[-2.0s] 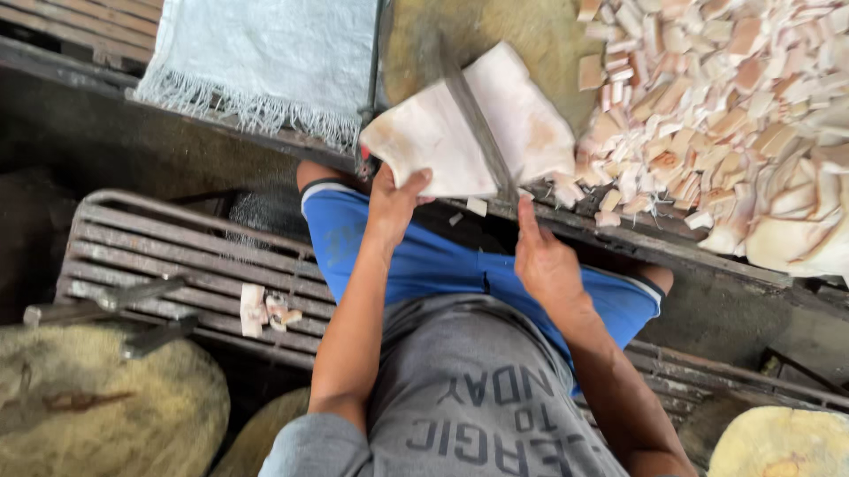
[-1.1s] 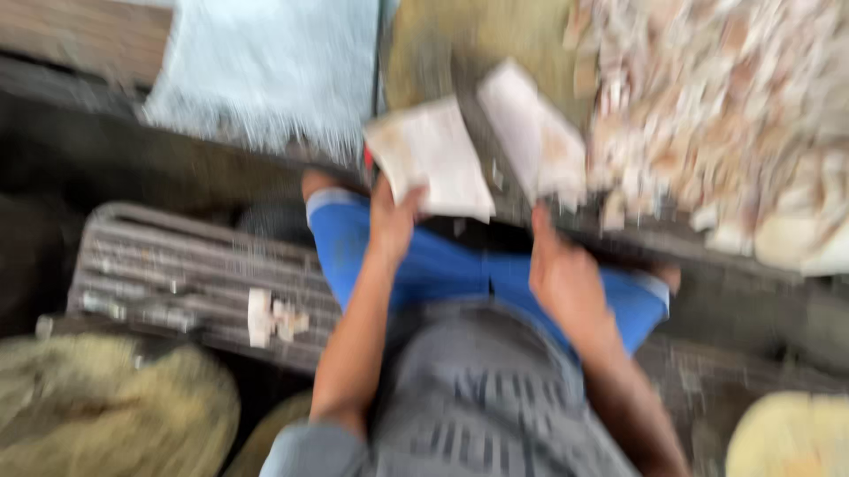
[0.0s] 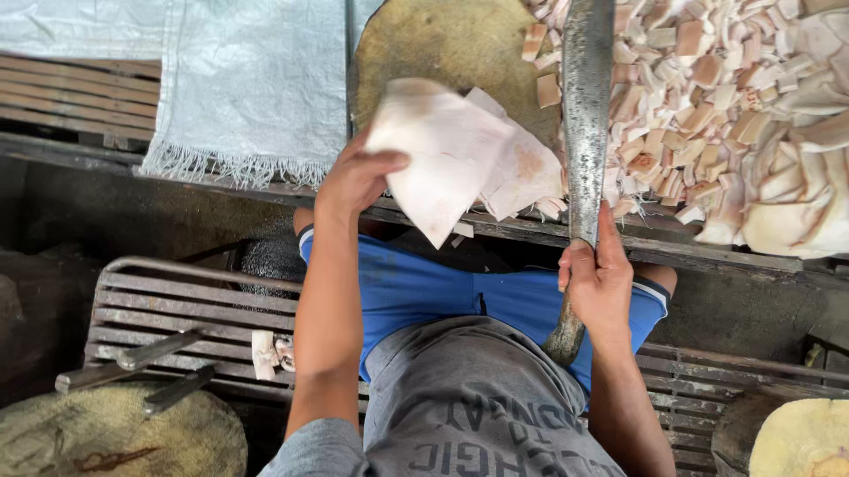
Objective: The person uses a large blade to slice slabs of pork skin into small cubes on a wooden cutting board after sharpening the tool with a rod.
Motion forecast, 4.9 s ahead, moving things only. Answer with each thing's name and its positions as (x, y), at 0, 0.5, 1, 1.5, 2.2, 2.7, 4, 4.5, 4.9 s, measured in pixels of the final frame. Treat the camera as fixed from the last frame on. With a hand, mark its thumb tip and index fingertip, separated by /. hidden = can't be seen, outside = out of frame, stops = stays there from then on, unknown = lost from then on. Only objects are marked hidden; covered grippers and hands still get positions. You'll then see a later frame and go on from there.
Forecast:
large machete knife: (584, 166) (597, 183) (563, 150) (511, 168) (349, 211) (517, 124) (365, 215) (785, 216) (412, 210)
sharpening rod with red and black handle: (349, 86) (349, 86) (349, 86) (346, 109) (308, 212) (358, 234) (584, 182) (672, 230) (574, 183)
pale pork skin slab: (438, 156) (480, 147) (379, 72) (378, 85) stops
pork skin slab with orange stain: (520, 166) (520, 166) (428, 61) stops
left hand: (405, 160)/(403, 110) (476, 140)/(464, 96) (356, 59)/(341, 55) (371, 185)/(336, 174) (317, 282)/(310, 294) (319, 356)/(320, 354) (487, 263)/(489, 259) (505, 297)/(499, 289) (474, 260)/(469, 257)
right hand: (577, 249)/(601, 203) (586, 261)/(609, 220) (563, 247)/(583, 200) (523, 252)/(511, 240) (453, 272)/(461, 256) (573, 218)/(587, 206) (516, 263)/(526, 252) (670, 260)/(678, 252) (515, 284)/(525, 274)

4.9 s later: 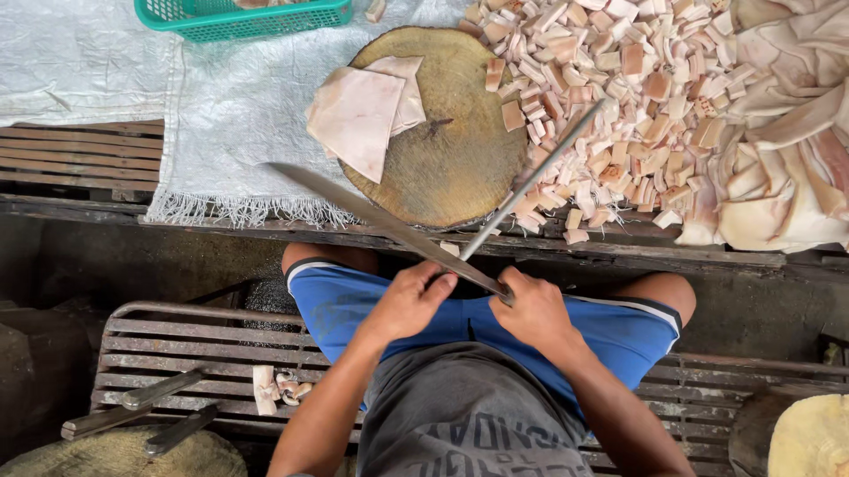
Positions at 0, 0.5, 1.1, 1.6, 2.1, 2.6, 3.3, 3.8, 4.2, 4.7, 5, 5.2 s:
large machete knife: (395, 231) (751, 217) (412, 246) (667, 129) (495, 181) (548, 110) (456, 190) (406, 241) (700, 100) (665, 120) (481, 176) (700, 114)
sharpening rod with red and black handle: (520, 196) (579, 217) (531, 177) (532, 226) (464, 190) (547, 147) (513, 177) (524, 178) (548, 200) (572, 196) (542, 144) (550, 210)
left hand: (451, 276)/(449, 273) (466, 302)/(466, 295) (445, 287)/(443, 286) (471, 272)/(471, 263) (409, 283)/(409, 281) (456, 254)/(449, 252) (455, 265)/(456, 267) (459, 274)/(454, 279) (457, 285)/(457, 280) (459, 273)/(450, 272) (441, 250)/(437, 245) (464, 274)/(466, 264)
right hand: (501, 297)/(510, 287) (662, 258)/(671, 256) (531, 261)/(544, 246) (566, 256)/(565, 253) (566, 230)/(580, 218) (521, 269)/(524, 258) (533, 253)/(543, 242) (523, 266)/(533, 254) (611, 217)/(615, 211) (583, 249)/(582, 246) (540, 308)/(543, 303) (573, 245)/(576, 242)

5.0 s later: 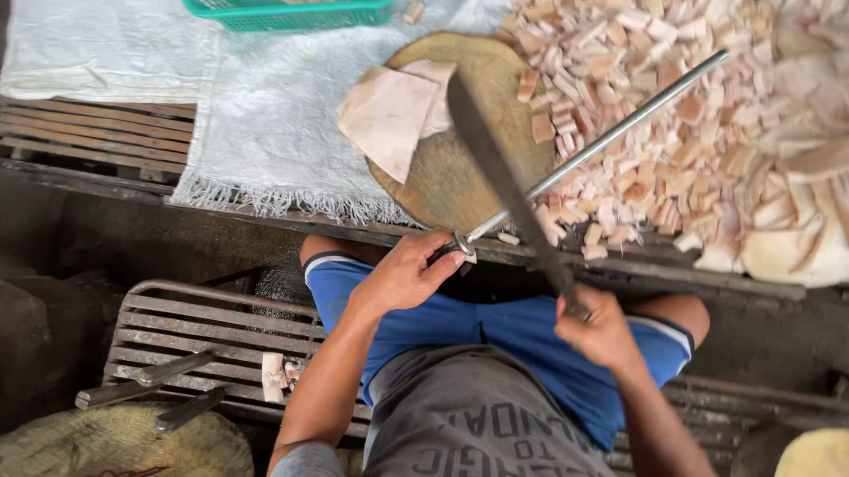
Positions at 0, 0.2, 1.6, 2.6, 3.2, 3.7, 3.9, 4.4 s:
large machete knife: (507, 186) (738, 141) (407, 205) (402, 240) (688, 182) (538, 199) (536, 198) (557, 181)
sharpening rod with red and black handle: (577, 159) (589, 227) (579, 193) (596, 184) (311, 120) (326, 118) stops
pale pork skin slab: (387, 119) (387, 119) (387, 119) (387, 119) (387, 119) (387, 119) (388, 103) (400, 64)
left hand: (464, 256)/(460, 251) (486, 282)/(488, 273) (483, 272)/(477, 286) (479, 272)/(483, 270) (328, 185)/(325, 194) (368, 119)/(338, 121) (378, 114)/(343, 113) (407, 77)/(393, 63)
right hand: (556, 323)/(559, 318) (596, 262)/(599, 259) (537, 275)/(549, 267) (540, 278)/(549, 262) (614, 298)/(620, 293) (545, 277)/(542, 275) (543, 271)/(540, 267) (553, 249)/(552, 252)

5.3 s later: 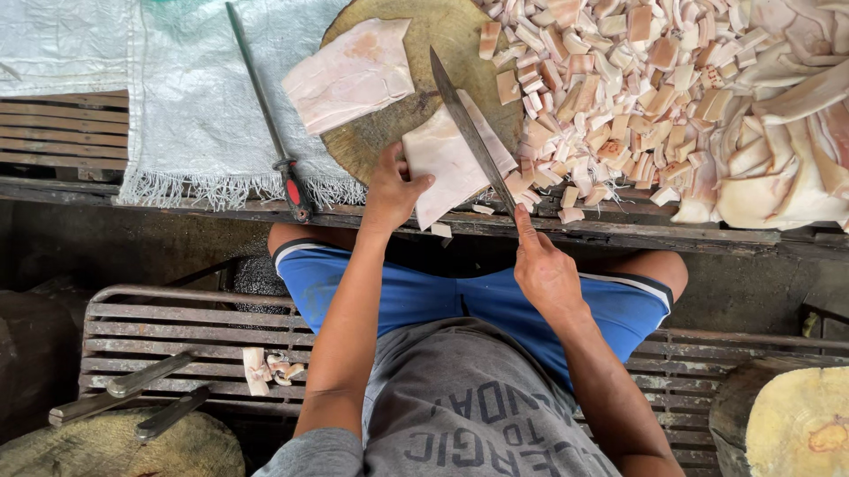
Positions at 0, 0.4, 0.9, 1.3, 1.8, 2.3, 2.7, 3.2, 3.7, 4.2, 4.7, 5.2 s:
large machete knife: (478, 146) (647, 135) (477, 157) (494, 161) (620, 143) (475, 152) (516, 123) (513, 143) (456, 153) (500, 131) (471, 162) (434, 160)
pale pork skin slab: (454, 156) (457, 153) (461, 170) (444, 166) (439, 176) (418, 175) (422, 186) (428, 173) (427, 166) (434, 163) (434, 169) (422, 168)
bunch of pork skin strips: hidden hidden hidden hidden (478, 142) (492, 152) (488, 157) (525, 136) (508, 128) stops
left hand: (432, 177)/(402, 144) (430, 177)/(404, 143) (437, 178)/(432, 157) (440, 164)/(434, 147) (437, 172)/(428, 154) (418, 174)/(414, 152) (423, 181)/(419, 159) (435, 163)/(442, 131) (409, 159)/(376, 132) (396, 157)/(377, 127) (404, 149)/(389, 126) (391, 152)/(383, 141)
right hand: (523, 244)/(524, 207) (624, 230)/(665, 193) (529, 248)/(525, 209) (535, 241)/(534, 205) (596, 249)/(633, 219) (524, 247)/(522, 210) (534, 244)/(550, 211) (542, 228)/(548, 188) (511, 256)/(507, 214) (546, 253)/(558, 214) (516, 257)/(516, 214) (497, 264)/(489, 223)

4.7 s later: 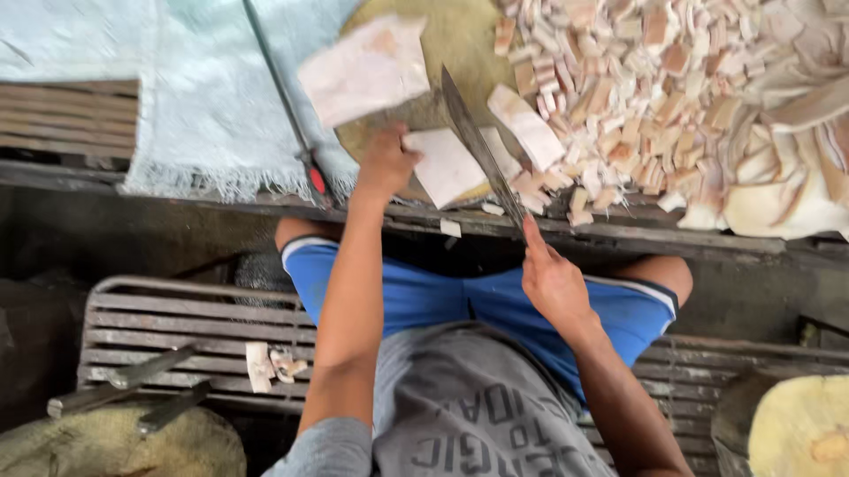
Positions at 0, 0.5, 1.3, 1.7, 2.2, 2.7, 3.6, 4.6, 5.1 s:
large machete knife: (487, 159) (451, 156) (476, 193) (577, 162) (595, 173) (606, 176) (554, 173) (540, 168) (495, 203)
pale pork skin slab: (451, 164) (442, 162) (441, 188) (459, 140) hidden hidden hidden hidden hidden
pork skin slab with orange stain: (365, 70) (365, 70) (365, 70) (365, 70) (365, 70) (365, 70) (365, 70) (364, 35) (339, 48)
bunch of pork skin strips: (527, 127) (527, 127) (527, 127) (527, 127) (527, 141) (536, 141) (421, 18) (415, 58) (401, 54)
left hand: (419, 145)/(405, 122) (406, 147)/(399, 136) (425, 163)/(401, 139) (472, 163)/(435, 108) (463, 146)/(525, 143) (494, 157)/(545, 115) (428, 56)/outside outside outside
right hand: (529, 255)/(531, 211) (510, 261)/(505, 219) (527, 270)/(526, 228) (579, 249)/(597, 206) (590, 259)/(612, 217) (594, 255)/(621, 216) (557, 250)/(573, 210) (546, 251)/(560, 209) (516, 257)/(515, 215)

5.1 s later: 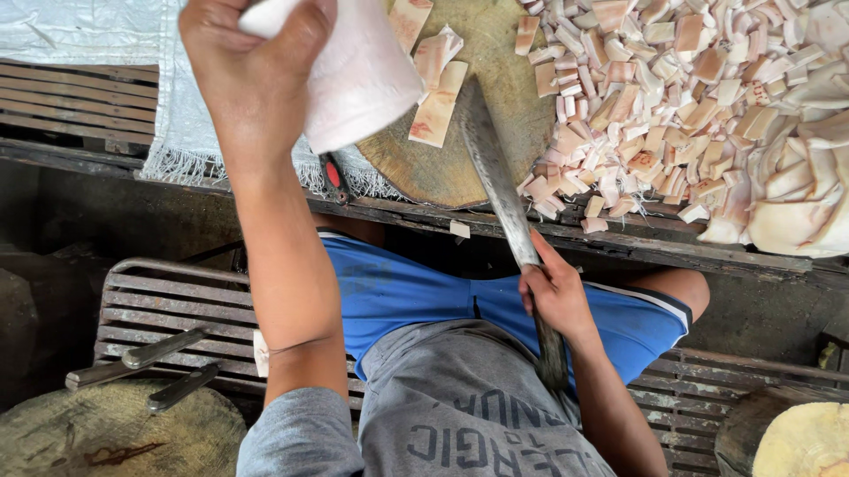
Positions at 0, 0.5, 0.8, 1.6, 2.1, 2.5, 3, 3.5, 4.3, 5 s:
large machete knife: (507, 212) (541, 153) (574, 167) (553, 177) (526, 152) (542, 138) (510, 138) (501, 132) (480, 152) (474, 146)
pork skin slab with orange stain: (348, 69) (456, 149) (488, 166) (468, 159) (468, 159) (465, 156) (464, 146) (459, 156) (458, 151) (466, 153)
bunch of pork skin strips: (430, 69) (430, 69) (430, 69) (412, 51) (392, 48) stops
left hand: (327, 1)/outside (451, 121)/(434, 116) (456, 151)/(445, 149) (451, 103)/(441, 61) (427, 142)/(402, 107) (427, 176)/(396, 157) (428, 175)/(414, 160) (423, 176)/(406, 158) (420, 178)/(410, 160) (420, 167)/(401, 148)
right hand: (524, 268)/(526, 225) (553, 242)/(566, 203) (571, 260)/(595, 220) (565, 266)/(580, 229) (549, 263)/(558, 224) (573, 254)/(600, 212) (553, 252)/(555, 209) (538, 257)/(546, 218) (527, 256)/(528, 218) (523, 262)/(526, 220)

